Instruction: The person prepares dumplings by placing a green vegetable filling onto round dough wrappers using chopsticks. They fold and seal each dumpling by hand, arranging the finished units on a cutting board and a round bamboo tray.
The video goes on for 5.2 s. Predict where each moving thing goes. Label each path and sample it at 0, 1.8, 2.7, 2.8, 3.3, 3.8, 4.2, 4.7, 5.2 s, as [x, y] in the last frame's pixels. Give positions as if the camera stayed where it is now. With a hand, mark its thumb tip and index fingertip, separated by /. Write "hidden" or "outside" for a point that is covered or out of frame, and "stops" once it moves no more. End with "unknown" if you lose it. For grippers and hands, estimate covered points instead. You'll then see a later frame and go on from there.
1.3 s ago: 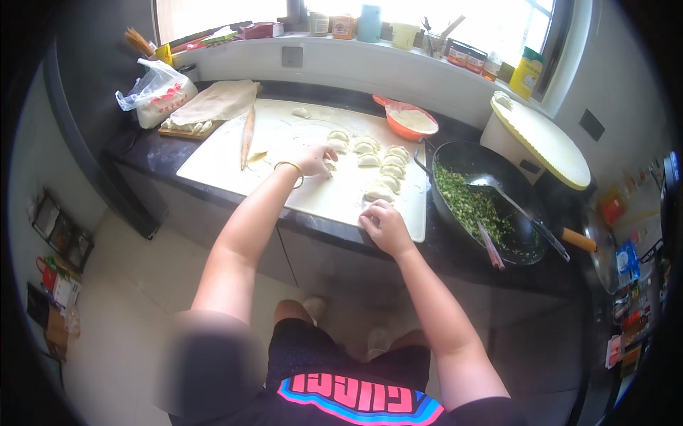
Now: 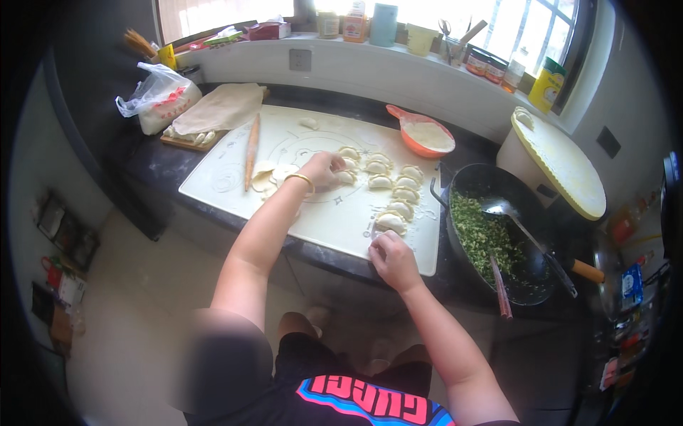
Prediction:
dough wrapper made into a dumpling: hidden [371, 265] [381, 288] [383, 288] [407, 241] [441, 236] [455, 251] [439, 226] [428, 220]
pair of brown chopsticks: [499, 285] [499, 285] [499, 285] [499, 285] [499, 285] [549, 254] [546, 238] [524, 247] [542, 259]
left hand: [341, 177]/[341, 164] [369, 259]/[371, 258] [376, 270]/[388, 271] [375, 269]/[392, 267] [389, 216]/[419, 221] [422, 202]/[450, 213] [431, 220]/[459, 225] [424, 197]/[447, 211] [414, 191]/[436, 204]
right hand: [374, 248]/[378, 249] [382, 245]/[379, 243] [395, 266]/[390, 262] [395, 265]/[394, 258] [510, 262]/[501, 253] [540, 257]/[536, 255] [535, 239]/[535, 234] [517, 253]/[518, 248] [543, 255]/[538, 258]

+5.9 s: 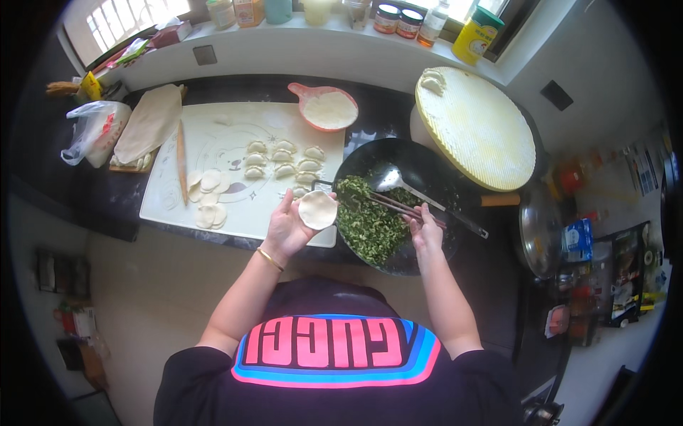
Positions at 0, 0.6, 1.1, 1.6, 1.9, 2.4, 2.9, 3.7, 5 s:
dough wrapper made into a dumpling: [317, 210] [375, 196] [377, 196] [374, 201] [371, 200] [373, 207] [369, 206] [368, 206] [367, 215]
pair of brown chopsticks: [407, 210] [436, 222] [419, 227] [436, 221] [440, 229] [435, 223] [447, 226] [440, 227] [423, 216]
left hand: [289, 187]/[325, 190] [353, 169]/[385, 178] [354, 168]/[385, 179] [351, 169]/[383, 183] [350, 169]/[380, 185] [354, 174]/[383, 193] [351, 173]/[379, 192] [349, 174]/[377, 190] [348, 178]/[380, 200]
right hand: [426, 203]/[417, 207] [457, 226]/[451, 224] [429, 256]/[434, 246] [475, 226]/[462, 224] [481, 226]/[468, 226] [473, 219]/[460, 220] [490, 225]/[477, 227] [484, 227]/[470, 229] [463, 205]/[450, 212]

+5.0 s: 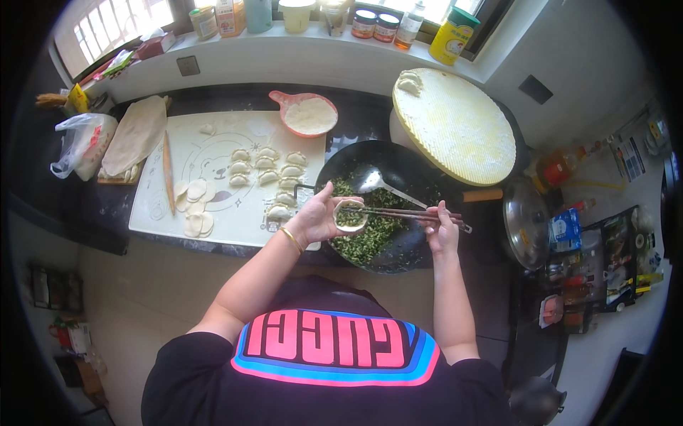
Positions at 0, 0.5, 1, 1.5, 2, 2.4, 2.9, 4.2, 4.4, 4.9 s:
dough wrapper made into a dumpling: [350, 216] [348, 216] [345, 216] [345, 216] [329, 201] [333, 201] [349, 208] [356, 203] stops
pair of brown chopsticks: [406, 214] [405, 213] [403, 216] [400, 216] [420, 206] [362, 250] stops
left hand: [330, 181]/[362, 201] [328, 181]/[360, 200] [326, 181]/[358, 201] [326, 182]/[357, 205] [308, 173]/[339, 189] [310, 170]/[343, 187] [353, 224]/[364, 198] [352, 204]/[359, 192] stops
right hand: [445, 202]/[432, 210] [443, 199]/[431, 207] [438, 199]/[426, 206] [432, 199]/[422, 207] [427, 204]/[423, 205] [364, 242]/[362, 237] [362, 213]/[366, 208] [369, 213]/[371, 206] [371, 213]/[372, 208] [375, 206]/[376, 203]

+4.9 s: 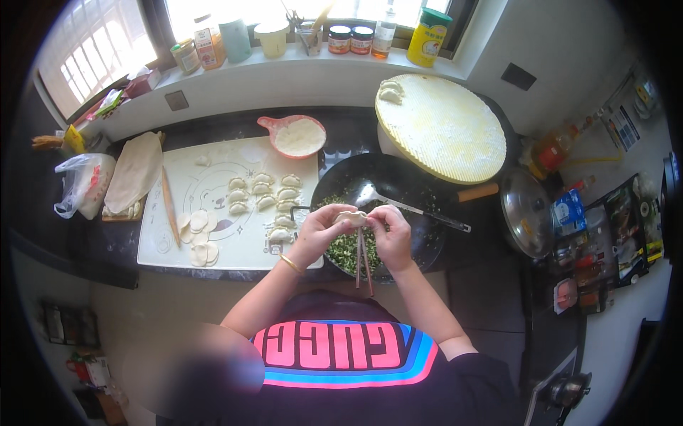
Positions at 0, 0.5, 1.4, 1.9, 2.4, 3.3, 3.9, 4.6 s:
left hand: [349, 222]/[354, 209] [352, 224]/[356, 209] [358, 230]/[354, 206] stops
right hand: [369, 219]/[369, 216] [368, 216]/[369, 211] [361, 214]/[362, 211] [362, 211]/[361, 207] [361, 210]/[361, 206] [360, 210]/[359, 205] [355, 210]/[353, 207] [353, 213]/[356, 211]

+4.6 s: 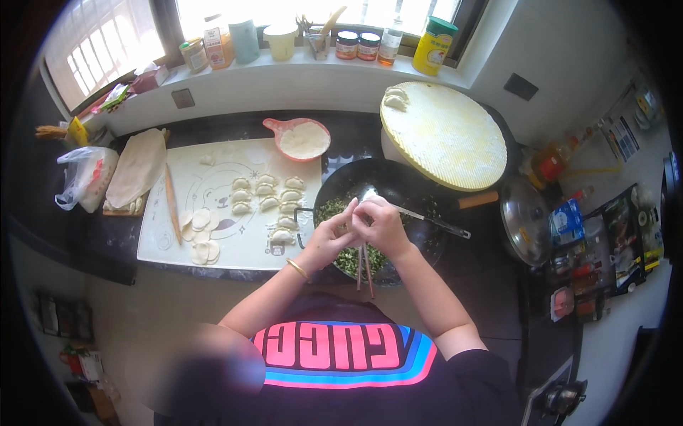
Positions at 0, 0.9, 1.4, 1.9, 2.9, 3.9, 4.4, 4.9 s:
dough wrapper made into a dumpling: hidden hidden hidden [353, 230] [353, 236] [352, 237] [353, 237] [308, 239]
left hand: [357, 233]/[355, 200] [357, 234]/[356, 208] [358, 236]/[357, 210] [359, 237]/[358, 210] [362, 243]/[361, 217] [359, 242]/[360, 221] [359, 242]/[362, 224] [318, 249]/[319, 230]
right hand: [356, 216]/[359, 214] [354, 220]/[356, 217] [358, 223]/[360, 222] [362, 223]/[363, 222] [362, 227]/[363, 226] [364, 231]/[365, 230] [364, 228]/[365, 228] [323, 241]/[327, 242]

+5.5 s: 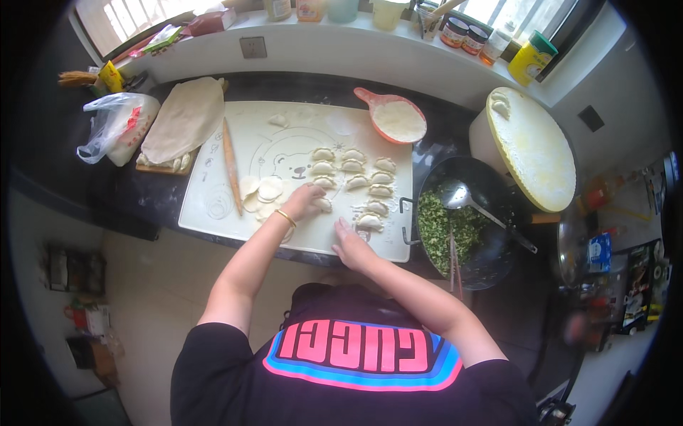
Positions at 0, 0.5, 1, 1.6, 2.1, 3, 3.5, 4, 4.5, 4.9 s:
pair of brown chopsticks: [455, 263] [455, 263] [455, 263] [455, 263] [455, 263] [455, 263] [455, 263] [454, 263] [499, 238] [493, 241]
round dough wrapper: hidden hidden hidden [274, 227] [305, 217] [329, 225] [319, 221] [310, 217] stops
round dough wrapper: [270, 189] [270, 189] [270, 189] [270, 189] [270, 189] [270, 187] [342, 215] [382, 227] [419, 243] [419, 238]
left hand: [320, 210]/[325, 194] [321, 210]/[321, 198] [309, 215]/[306, 204] [273, 231]/[264, 223] [246, 200]/[233, 195] [262, 186]/[258, 181] [336, 205]/[347, 204] [383, 229]/[390, 216] [415, 234]/[422, 232] [404, 220]/[418, 222]
right hand: [335, 243]/[338, 223] [330, 214]/[333, 195] [327, 210]/[328, 196] [296, 229]/[296, 212] [313, 221]/[314, 218] [339, 225]/[343, 226] [355, 211]/[354, 203] [458, 263]/[452, 259] [505, 236]/[500, 234] [499, 237]/[495, 236]

